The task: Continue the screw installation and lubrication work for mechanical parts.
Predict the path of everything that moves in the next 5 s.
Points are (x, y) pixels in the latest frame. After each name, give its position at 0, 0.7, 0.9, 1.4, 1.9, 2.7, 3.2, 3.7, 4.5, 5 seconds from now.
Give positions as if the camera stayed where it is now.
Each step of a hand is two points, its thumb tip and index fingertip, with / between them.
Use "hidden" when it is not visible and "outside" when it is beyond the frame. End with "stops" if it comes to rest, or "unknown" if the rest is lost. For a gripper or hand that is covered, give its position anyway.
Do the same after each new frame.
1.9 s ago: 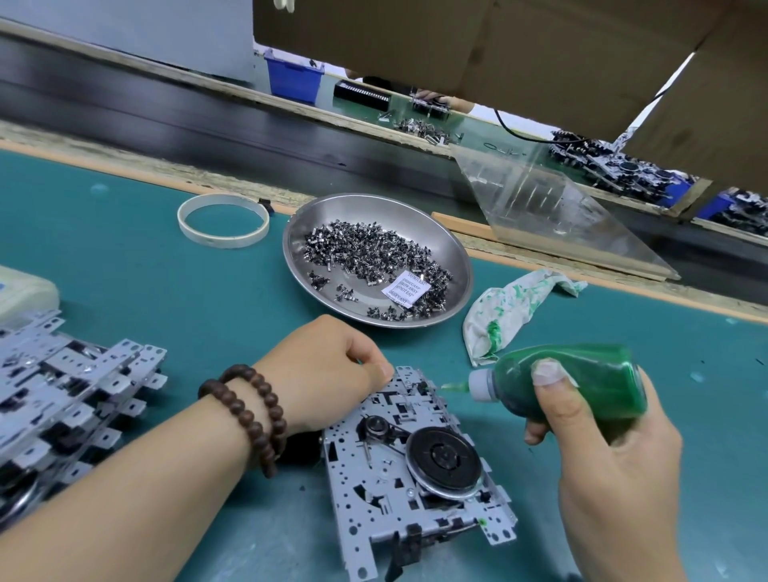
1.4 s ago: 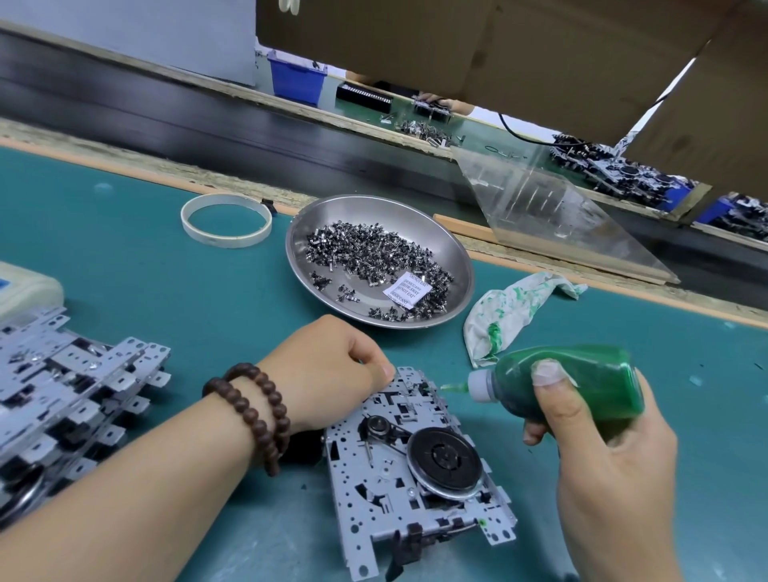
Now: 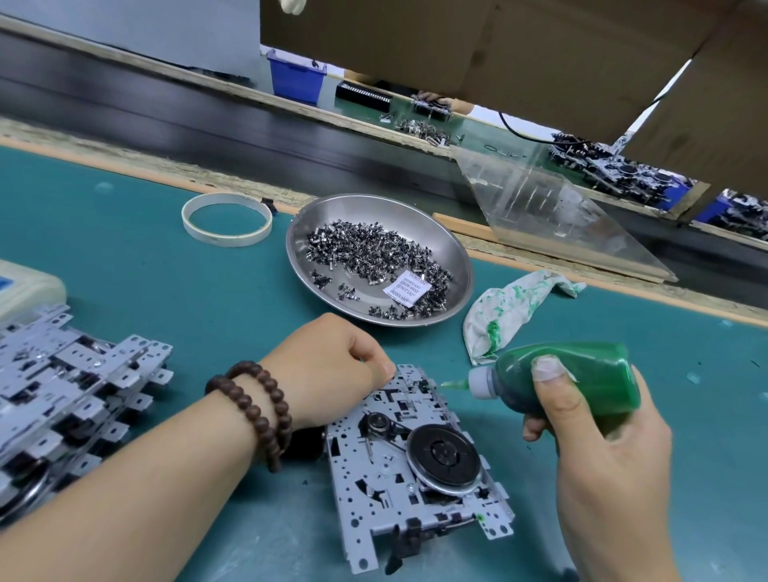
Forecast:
green squeeze bottle: (559, 380) (577, 378) (564, 381) (528, 390) (508, 399) (506, 401) (514, 397) stops
metal cassette mechanism with black flywheel: (412, 464) (416, 468) (416, 468) (417, 462) (423, 455) stops
left hand: (397, 357)/(394, 382) (423, 360)/(422, 386) (424, 356)/(429, 374) (410, 350)/(407, 369) (408, 343)/(404, 364) stops
right hand: (542, 364)/(543, 363) (574, 368)/(562, 367) (557, 367)/(549, 368) (529, 371)/(503, 374) (474, 378)/(480, 382) (488, 381)/(474, 385) (495, 385)/(477, 386) (496, 388)/(478, 390) (485, 401)/(474, 386) (485, 384)/(479, 380)

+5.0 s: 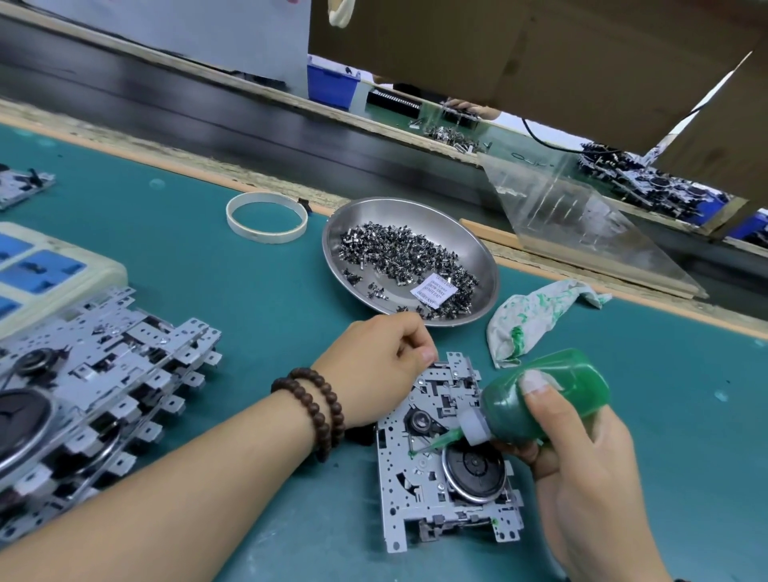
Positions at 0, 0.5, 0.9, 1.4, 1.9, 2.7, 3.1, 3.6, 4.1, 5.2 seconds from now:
green squeeze bottle: (541, 398) (564, 390) (548, 385) (580, 353) (519, 389) (528, 389) stops
metal cassette mechanism with black flywheel: (445, 452) (444, 450) (442, 445) (437, 439) (430, 439) (714, 321) (687, 270) (652, 194) (591, 240) (569, 203)
left hand: (433, 340)/(431, 361) (433, 341)/(432, 360) (434, 334)/(441, 347) (389, 384)/(378, 355) (400, 448)/(403, 401) (637, 260)/(668, 157) (632, 288)/(684, 252) (621, 197)/(609, 178) (570, 234)/(552, 226) (565, 189)/(534, 179)
right hand: (512, 383)/(506, 379) (562, 376)/(525, 375) (574, 361)/(519, 357) (577, 365)/(548, 352) (486, 405)/(516, 365) outside (749, 349)/outside (703, 236)/(699, 221) (634, 258)/(625, 252) (606, 226)/(608, 226)

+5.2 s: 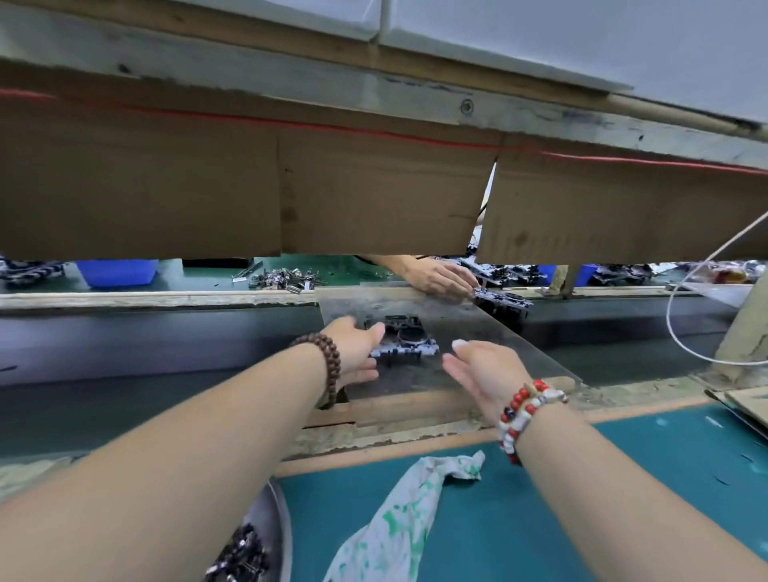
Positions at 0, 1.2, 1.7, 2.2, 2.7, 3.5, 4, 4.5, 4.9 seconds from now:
metal cassette mechanism with black flywheel: (401, 337) (248, 402) (248, 402) (248, 402) (248, 402) hidden hidden hidden hidden

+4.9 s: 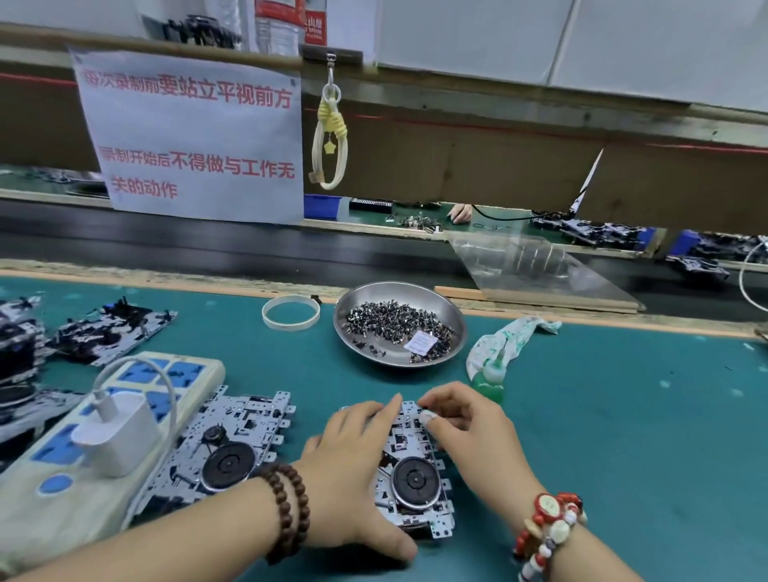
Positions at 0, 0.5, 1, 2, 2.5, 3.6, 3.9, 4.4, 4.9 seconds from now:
green squeeze bottle: (486, 389) (486, 389) (486, 389) (486, 389) (486, 389) (486, 389) (500, 364) (496, 317) (483, 327)
metal cassette mechanism with black flywheel: (400, 470) (398, 472) (398, 471) (393, 468) (397, 465) (412, 485) (443, 469) (446, 456) (450, 451)
left hand: (420, 544)/(401, 381) (398, 391)/(412, 380) (400, 397)/(415, 399) (408, 400)/(405, 412) (410, 404)/(409, 413) (414, 408)/(410, 421) (440, 399)/(439, 411) (436, 397)/(434, 411) (434, 394)/(434, 411)
right hand: (419, 414)/(416, 412) (421, 411)/(421, 405) (416, 417)/(411, 417) (416, 416)/(410, 421) (416, 427)/(410, 415) (474, 410)/(507, 373) (476, 397)/(493, 386) (557, 349)/(539, 339) (528, 363)/(526, 368)

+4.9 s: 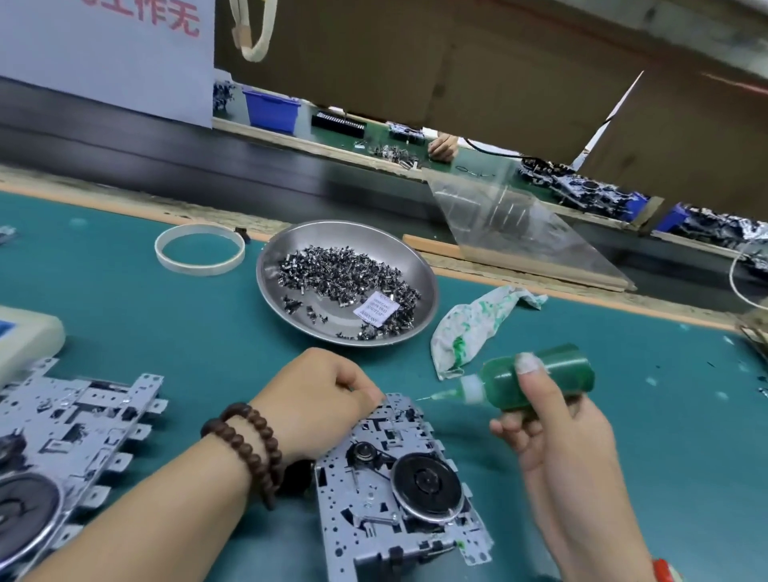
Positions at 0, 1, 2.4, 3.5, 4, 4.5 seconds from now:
green squeeze bottle: (530, 378) (529, 389) (534, 391) (530, 393) (544, 389) (514, 398)
left hand: (385, 385)/(382, 406) (379, 386)/(387, 406) (383, 387)/(387, 405) (385, 386)/(388, 407) (390, 375)/(389, 393) (389, 369)/(394, 387)
right hand: (527, 367)/(517, 367) (511, 373)/(507, 378) (506, 361)/(512, 372) (514, 371)/(506, 373) (521, 355)/(528, 381) (507, 364)/(495, 379)

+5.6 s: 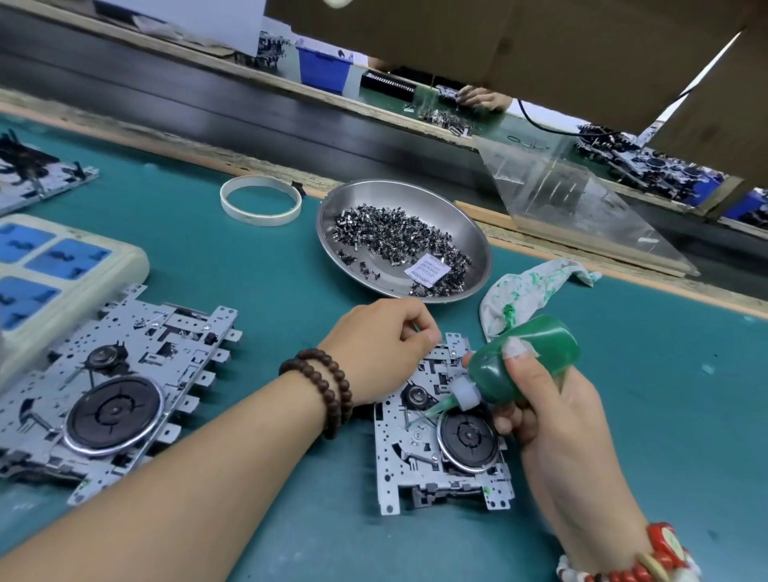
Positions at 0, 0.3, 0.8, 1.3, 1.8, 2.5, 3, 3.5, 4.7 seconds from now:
green squeeze bottle: (520, 361) (519, 360) (524, 360) (524, 360) (523, 360) (534, 346) (545, 340) (498, 370) hidden
metal cassette mechanism with black flywheel: (439, 426) (440, 426) (438, 425) (440, 426) (440, 425) (432, 422) (419, 409) (409, 369) (587, 219)
left hand: (439, 324)/(435, 344) (440, 323)/(436, 343) (440, 323)/(436, 343) (438, 323)/(434, 343) (438, 323)/(434, 343) (435, 321)/(430, 343) (415, 292)/(421, 316) (414, 229)/(416, 256) (562, 226)/(561, 221)
right hand: (514, 348)/(492, 359) (507, 351)/(487, 355) (501, 347)/(490, 352) (511, 357)/(488, 350) (513, 352)/(489, 346) (573, 340)/(530, 326) (504, 367)/(503, 323) (503, 397)/(540, 319) (612, 231)/(597, 237)

